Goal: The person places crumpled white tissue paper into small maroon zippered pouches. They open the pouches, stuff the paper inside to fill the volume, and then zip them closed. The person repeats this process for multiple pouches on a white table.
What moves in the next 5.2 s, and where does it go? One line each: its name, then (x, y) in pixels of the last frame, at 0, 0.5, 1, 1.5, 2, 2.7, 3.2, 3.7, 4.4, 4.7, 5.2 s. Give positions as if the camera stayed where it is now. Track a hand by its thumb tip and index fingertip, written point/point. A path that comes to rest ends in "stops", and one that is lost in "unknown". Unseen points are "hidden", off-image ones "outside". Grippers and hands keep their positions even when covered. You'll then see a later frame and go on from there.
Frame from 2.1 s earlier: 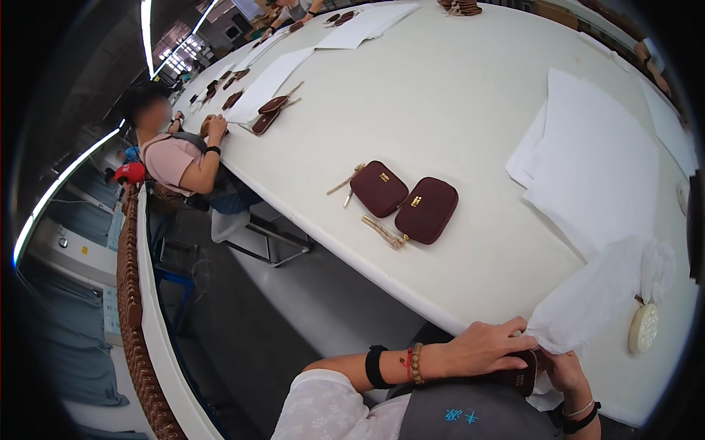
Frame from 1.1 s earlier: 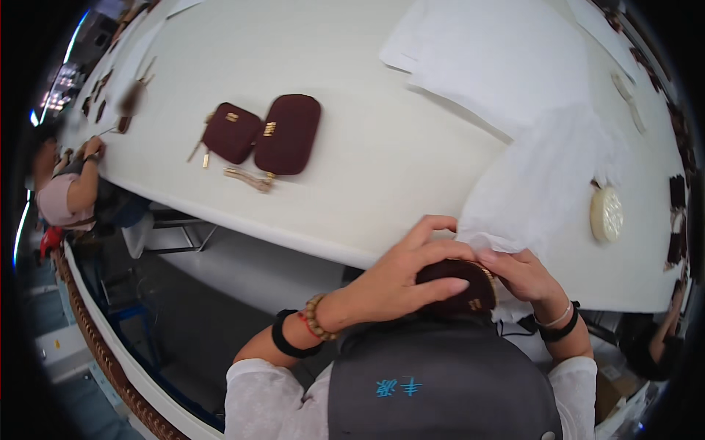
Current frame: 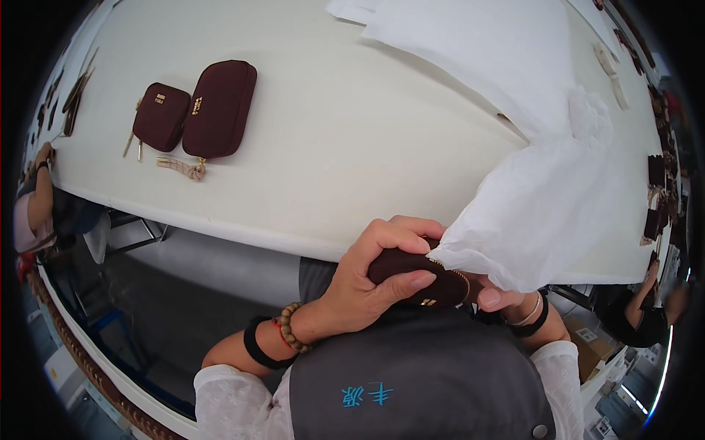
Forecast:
maroon zippered pouch: (421, 279) (414, 246) (429, 215) (397, 150) (418, 161) (419, 173) (428, 274) (414, 278) (414, 283) (413, 283) (427, 295)
white tissue paper sheet: (523, 214) (520, 182) (522, 177) (503, 193) (516, 203) (520, 196) (515, 200) (469, 173) (446, 160) (475, 186) (451, 186)
left hand: (428, 282)/(426, 247) (413, 243)/(400, 175) (441, 217)/(401, 138) (381, 196)/(390, 149) (424, 208)/(425, 159) (412, 173)/(384, 118) (428, 251)/(431, 211) (388, 232)/(382, 228) (390, 272)/(379, 253) (393, 277)/(386, 262) (421, 281)/(401, 278)
right hand: (461, 302)/(443, 245) (473, 234)/(404, 221) (468, 200)/(410, 185) (420, 230)/(407, 196) (430, 190)/(419, 191) (433, 167)/(397, 175) (465, 295)/(434, 245) (423, 247)/(425, 271) (438, 251)/(441, 241) (469, 259)/(475, 243) (441, 306)/(428, 299)

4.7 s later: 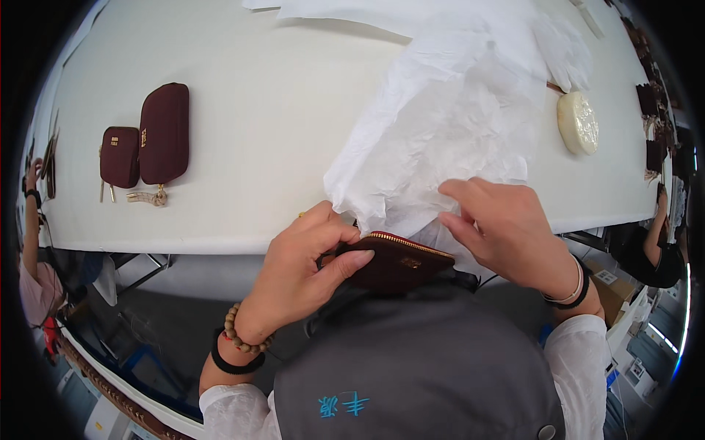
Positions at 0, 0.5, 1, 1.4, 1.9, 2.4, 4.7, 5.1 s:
maroon zippered pouch: (391, 263) (404, 275) (383, 262) (378, 246) (377, 259) (382, 232) (393, 135) (399, 198)
white tissue paper sheet: (441, 143) (408, 148) (447, 150) (444, 108) (462, 126) (462, 140) (488, 182) (495, 151)
left hand: (368, 260)/(358, 245) (396, 260)/(373, 261) (395, 282)/(390, 212) (385, 249)/(379, 199) (363, 249)/(373, 199) (376, 219)/(347, 148) (373, 106)/(348, 87) (366, 152)/(337, 91)
right hand: (450, 227)/(454, 207) (419, 286)/(409, 279) (473, 249)/(399, 254) (429, 222)/(381, 228) (435, 263)/(384, 249) (449, 215)/(381, 216) (428, 180)/(397, 185) (423, 211)/(410, 218)

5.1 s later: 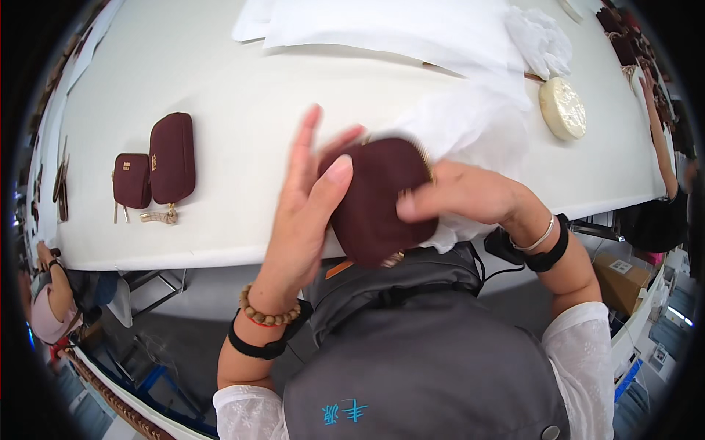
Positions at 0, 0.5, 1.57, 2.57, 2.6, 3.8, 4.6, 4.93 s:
maroon zippered pouch: (378, 200) (402, 261) (401, 275) (413, 272) (409, 271) (398, 233) (388, 268) (391, 285)
white tissue paper sheet: (463, 143) (397, 139) (366, 182) (371, 197) (366, 199) (358, 152) (366, 205) (385, 254)
left hand: (339, 161)/(313, 111) (378, 259)/(370, 242) (357, 280)/(349, 264) (329, 277)/(331, 259) (332, 271)/(338, 252) (355, 236)/(352, 258) (356, 290)/(356, 258) (358, 297)/(365, 271)
right hand: (401, 210)/(393, 219) (414, 246)/(411, 239) (429, 255)/(419, 246) (432, 260)/(463, 258) (432, 262)/(462, 259) (434, 208)/(436, 239) (422, 253)/(418, 258) (430, 295)/(430, 276)

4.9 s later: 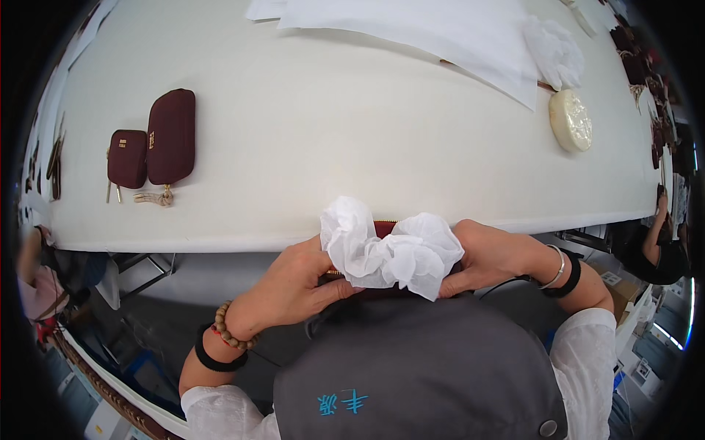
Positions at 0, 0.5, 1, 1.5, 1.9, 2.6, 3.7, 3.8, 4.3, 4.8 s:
maroon zippered pouch: (391, 280) (387, 290) (398, 242) (396, 275) (379, 278) (367, 275) (373, 275) (379, 270) (390, 246) (373, 181)
white tissue paper sheet: (388, 249) (381, 254) (385, 181) (391, 250) (377, 248) (365, 248) (373, 276) (379, 272) hidden hidden
left hand: (357, 290)/(366, 264) (358, 291)/(363, 274) (363, 287)/(374, 269) (337, 268)/(335, 249) (343, 273)/(338, 265) (356, 286)/(344, 273) (354, 293)/(356, 278) (351, 287)/(353, 274) (342, 226)/(337, 211) (364, 204)/(331, 154)
right hand: (430, 293)/(430, 274) (421, 284)/(448, 287) (430, 216)/(437, 245) (439, 277)/(428, 263) (423, 295)/(425, 278) (430, 278)/(406, 257) (414, 294)/(396, 282) (420, 286)/(407, 276) (410, 232)/(426, 219) (425, 200)/(427, 190)

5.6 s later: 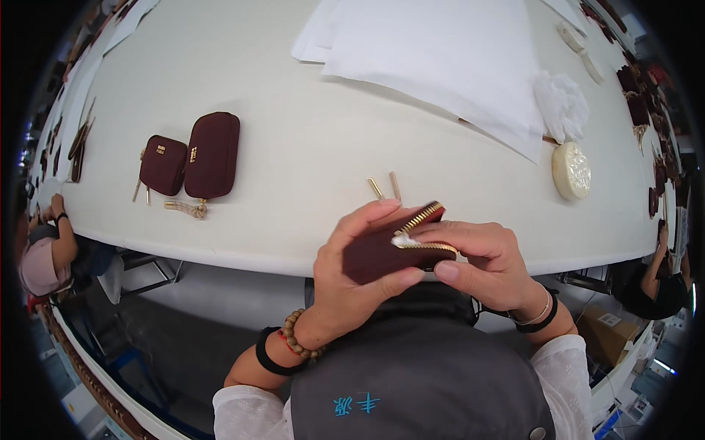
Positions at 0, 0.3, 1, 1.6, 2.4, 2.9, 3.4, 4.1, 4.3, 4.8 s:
maroon zippered pouch: (397, 244) (411, 215) (448, 226) (415, 207) (447, 250) stops
white tissue paper sheet: (562, 107) (562, 107) (562, 107) (562, 107) (566, 95) (383, 75) (503, 124) (508, 182) (391, 119) (478, 72)
left hand: (418, 268)/(392, 202) (431, 238)/(382, 169) (448, 258)/(423, 191) (399, 231)/(350, 157) (384, 208)/(381, 162) (341, 85)/(347, 73) (348, 165)/(354, 161) (260, 175)/(266, 173) (239, 145)/(263, 132) (313, 141)/(354, 131)
right hand: (436, 268)/(410, 236) (440, 210)/(413, 205) (468, 235)/(429, 214) (438, 216)/(411, 228) (547, 127)/(550, 119) (499, 189)/(495, 149) (582, 84)/(569, 83) (604, 178)/(600, 175) (644, 118)/(630, 116) (556, 109)/(494, 100)

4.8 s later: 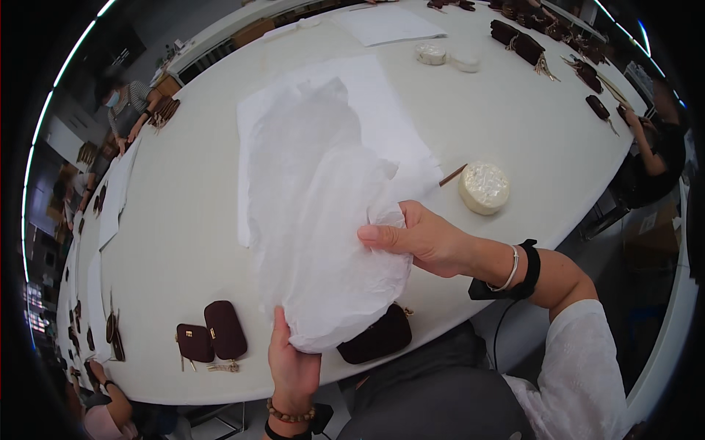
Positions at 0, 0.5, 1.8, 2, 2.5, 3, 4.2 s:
white tissue paper sheet: (325, 220) (331, 223) (377, 228) (348, 231) (351, 248) (340, 266) (287, 233)
left hand: (271, 307)/(296, 286) (257, 297)/(275, 274) (341, 292)/(315, 260) (309, 306)/(281, 277) (273, 337)/(250, 327) (247, 373)/(234, 345) (334, 303)/(319, 262)
right hand: (369, 216)/(350, 225) (355, 272)/(346, 248) (367, 305)/(363, 308) (424, 205)/(387, 227) (422, 203)/(410, 201) (450, 130)/(439, 132) (359, 246)/(364, 236)

